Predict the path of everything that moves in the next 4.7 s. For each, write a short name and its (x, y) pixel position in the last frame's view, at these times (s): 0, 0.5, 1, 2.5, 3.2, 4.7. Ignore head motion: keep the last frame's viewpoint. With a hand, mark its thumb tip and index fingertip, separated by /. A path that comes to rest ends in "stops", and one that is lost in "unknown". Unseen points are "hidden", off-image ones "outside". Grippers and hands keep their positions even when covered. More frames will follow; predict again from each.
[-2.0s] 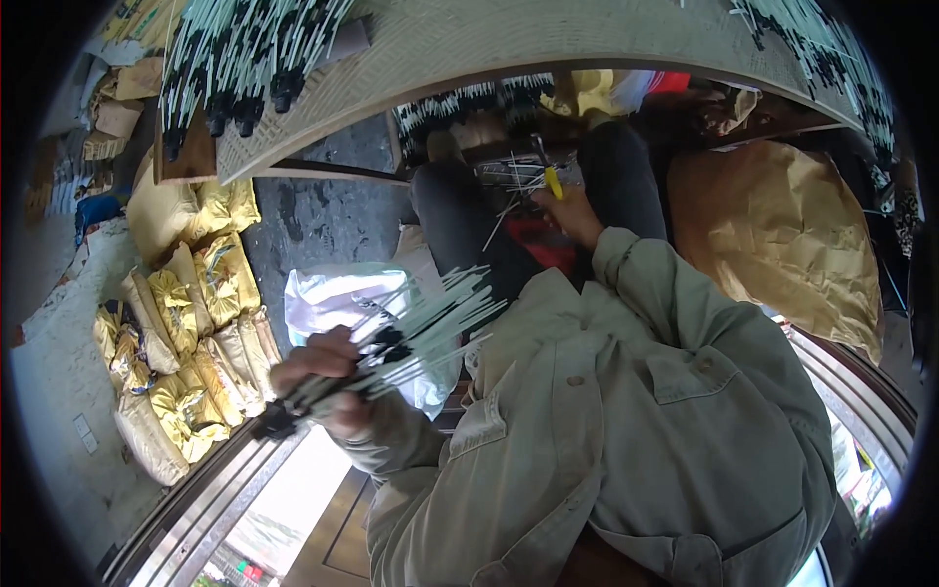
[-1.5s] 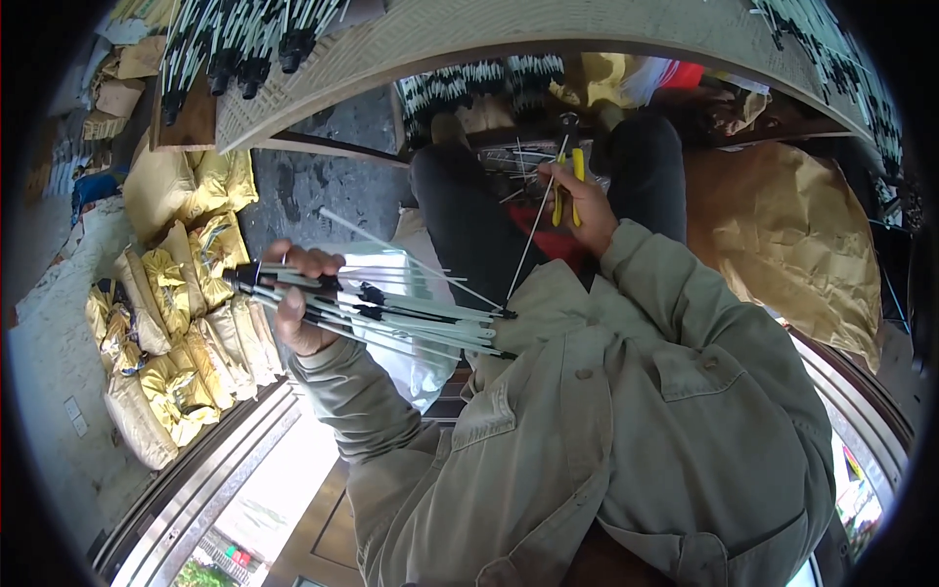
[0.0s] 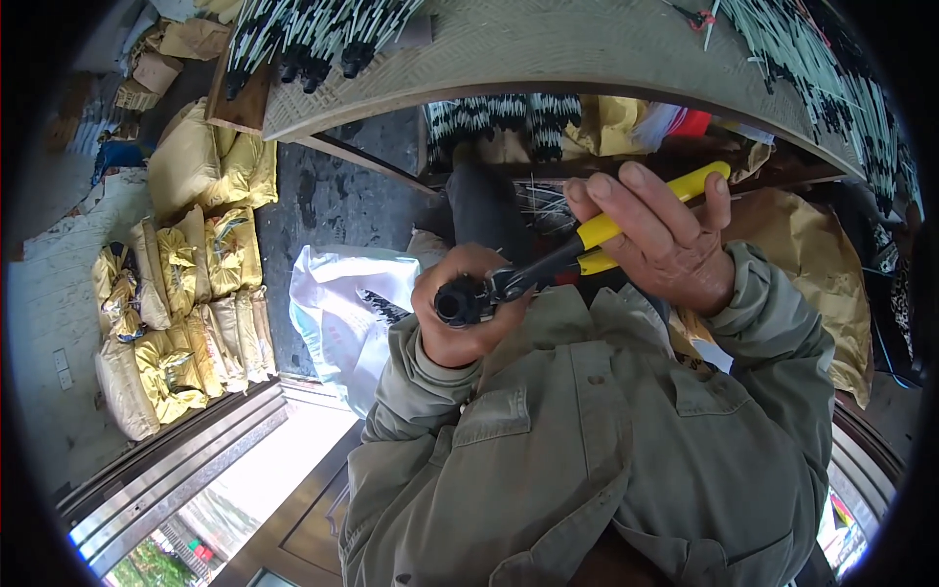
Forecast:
white umbrella rib assembly with black joints: (467, 298) (489, 318) (476, 310) (488, 276) (482, 283) (509, 265)
yellow-handled pliers: (587, 247) (606, 303) (604, 289) (595, 239) (610, 251) (639, 220)
left hand: (517, 293)/(504, 276) (547, 337)/(528, 281) (537, 355)/(518, 272) (556, 308)/(518, 242) (549, 320)/(517, 252) (525, 310)/(522, 235)
right hand: (590, 202)/(577, 188) (642, 300)/(652, 318) (655, 335)/(626, 270) (645, 248)/(649, 222) (636, 294)/(638, 247) (675, 255)/(664, 208)

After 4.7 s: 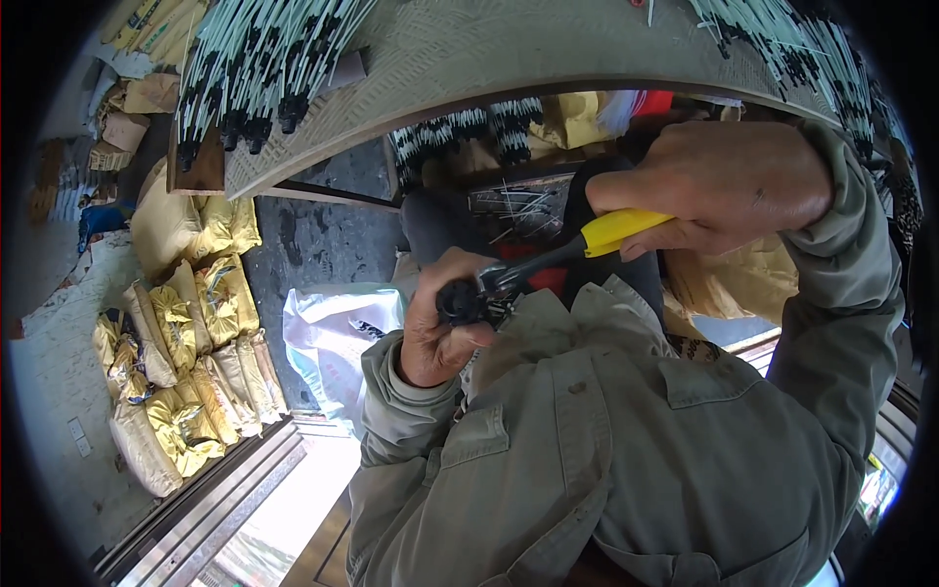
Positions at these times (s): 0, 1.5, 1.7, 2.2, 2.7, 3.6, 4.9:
white umbrella rib assembly with black joints: (467, 301) (477, 273) (491, 264) (507, 275) (501, 296) (521, 259) (505, 290)
yellow-handled pliers: (580, 245) (580, 7) stops
left hand: (487, 345)/(479, 265) (414, 272)/(415, 245) (462, 264)/(458, 234) (481, 265)/(471, 252) (494, 303)/(469, 278) (493, 294)/(490, 251) (485, 272)/(493, 281)
right hand: (635, 265)/(616, 216) (477, 293)/(469, 272) (496, 241)/(488, 237) (504, 271)/(492, 257) (485, 301)/(489, 295) (527, 234)/(510, 216) (500, 277)/(510, 275)

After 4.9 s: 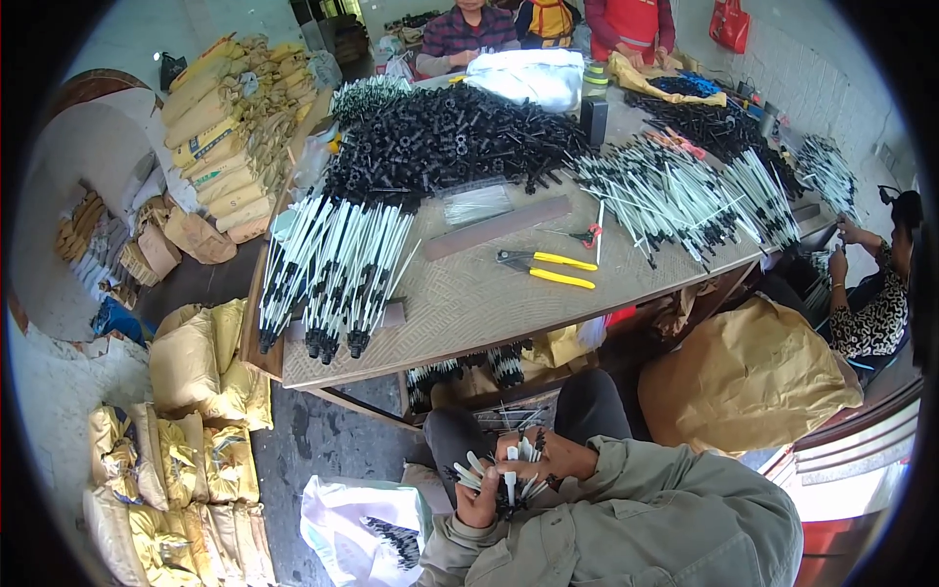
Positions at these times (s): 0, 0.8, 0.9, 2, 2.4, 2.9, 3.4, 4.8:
white umbrella rib assembly with black joints: (506, 478) (506, 478) (506, 478) (503, 481) (506, 486) (499, 483) (498, 485) (466, 468)
left hand: (491, 468)/(497, 474) (496, 478)/(498, 479) (500, 479)/(500, 479) (487, 478)/(498, 486) (488, 479)/(504, 484) (477, 480)/(497, 490) (498, 490)/(488, 490) (442, 438)/(452, 432)
right hand: (502, 468)/(510, 467) (503, 465)/(510, 470) (503, 465)/(510, 470) (519, 481)/(505, 475) (519, 498)/(513, 476) (512, 483)/(511, 468) (514, 479)/(512, 464) (559, 172)/(548, 165)

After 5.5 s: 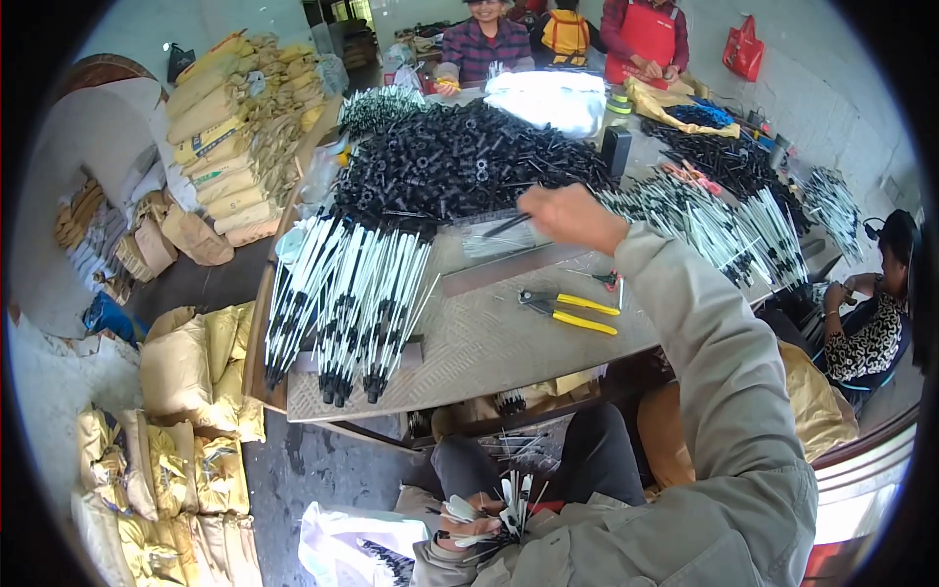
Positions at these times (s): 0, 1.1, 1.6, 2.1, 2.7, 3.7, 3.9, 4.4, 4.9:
white umbrella rib assembly with black joints: (496, 517) (499, 526) (510, 524) (511, 531) (506, 520) (535, 530) (530, 530) stops
black plastic runner tube: (509, 225) (419, 349) (500, 463) (509, 477) (521, 495) (536, 524) (528, 521) stops
left hand: (492, 524)/(495, 508) (502, 539)/(505, 524) (510, 534)/(503, 530) (506, 541)/(513, 525) (493, 535)/(501, 524) (534, 538)/(531, 520) (528, 533)/(522, 520) (525, 534)/(516, 518) (534, 530)/(515, 520)
right hand: (536, 221)/(534, 211) (438, 349)/(440, 335) (524, 456)/(505, 451) (397, 369)/(382, 357) (551, 473)/(526, 480) (557, 530)/(523, 481) (541, 541)/(519, 495) (537, 529)/(537, 516) (538, 518)/(525, 504)

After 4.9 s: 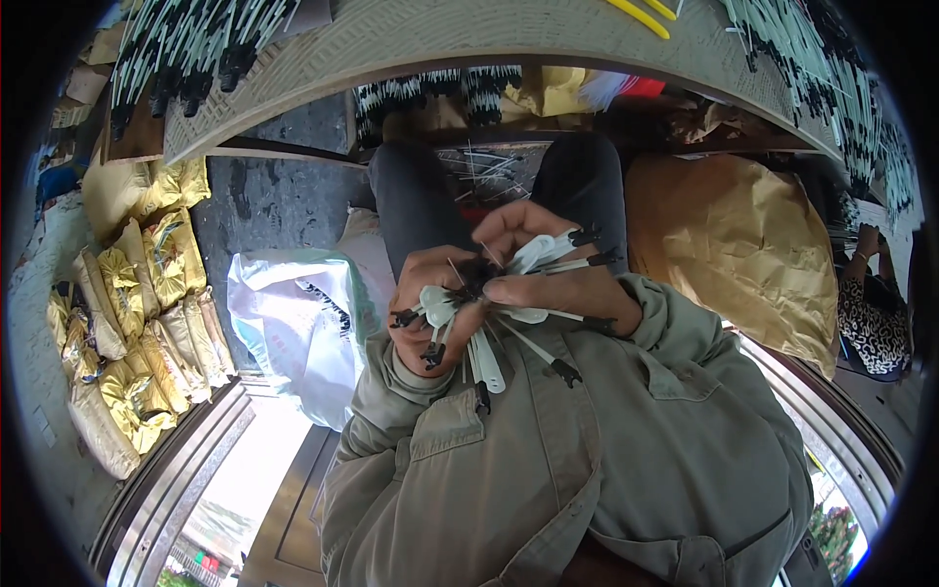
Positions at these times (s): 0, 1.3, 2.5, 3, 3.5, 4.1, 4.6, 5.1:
white umbrella rib assembly with black joints: (481, 293) (477, 301) (474, 305) (482, 337) (490, 347) (480, 339) (490, 295) (529, 196)
black plastic runner tube: (475, 276) (476, 288) (477, 294) (494, 319) (497, 332) hidden hidden hidden
left hand: (488, 298)/(461, 280) (471, 314)/(457, 269) (468, 314)/(458, 286) (388, 262)/(457, 272) (463, 352)/(460, 327) (446, 319)/(448, 301) (459, 264)/(501, 230) (311, 124)/(322, 124)
right hand: (498, 288)/(480, 254) (498, 308)/(482, 250) (498, 318)/(495, 287) (519, 341)/(508, 304) (512, 359)/(506, 314) (508, 353)/(479, 278) (511, 345)/(496, 304) (522, 200)/(526, 163)

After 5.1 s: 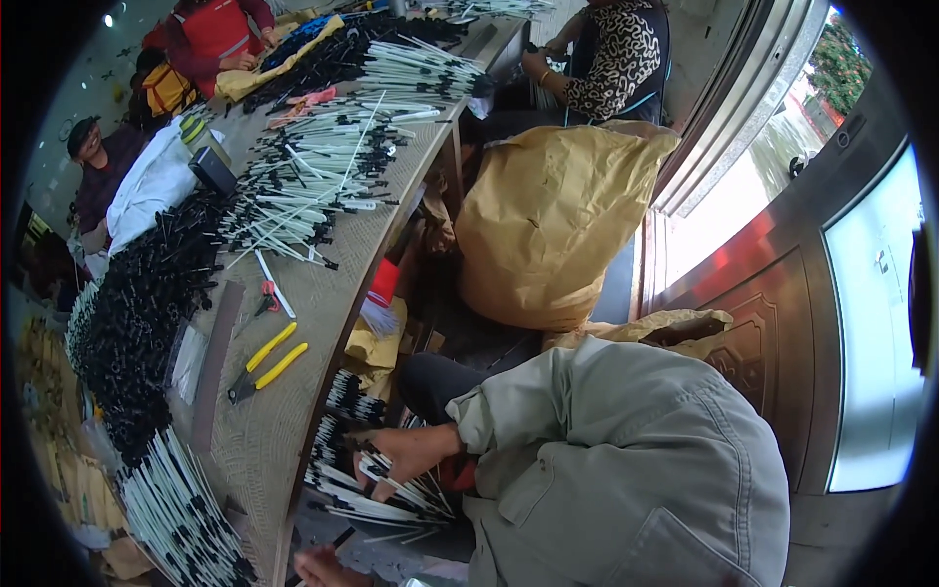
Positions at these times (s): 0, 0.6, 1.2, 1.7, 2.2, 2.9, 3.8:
white umbrella rib assembly with black joints: (384, 492) (385, 549) (399, 543) (409, 543) (415, 553) (456, 570) (414, 558)
black plastic runner tube: hidden (382, 555) (398, 541) hidden hidden (451, 568) (418, 561)
left hand: (300, 555)/(305, 549) (417, 556)/(373, 569) (416, 545)/(381, 547) (417, 550)/(387, 541) (431, 548)/(395, 542) (474, 564)/(431, 559) (423, 547)/(415, 549)
right hand: (382, 500)/(365, 482) (397, 561)/(374, 545) (408, 553)/(384, 536) (428, 538)/(386, 533) (429, 552)/(383, 532) (462, 561)/(454, 549) (311, 452)/(305, 439)

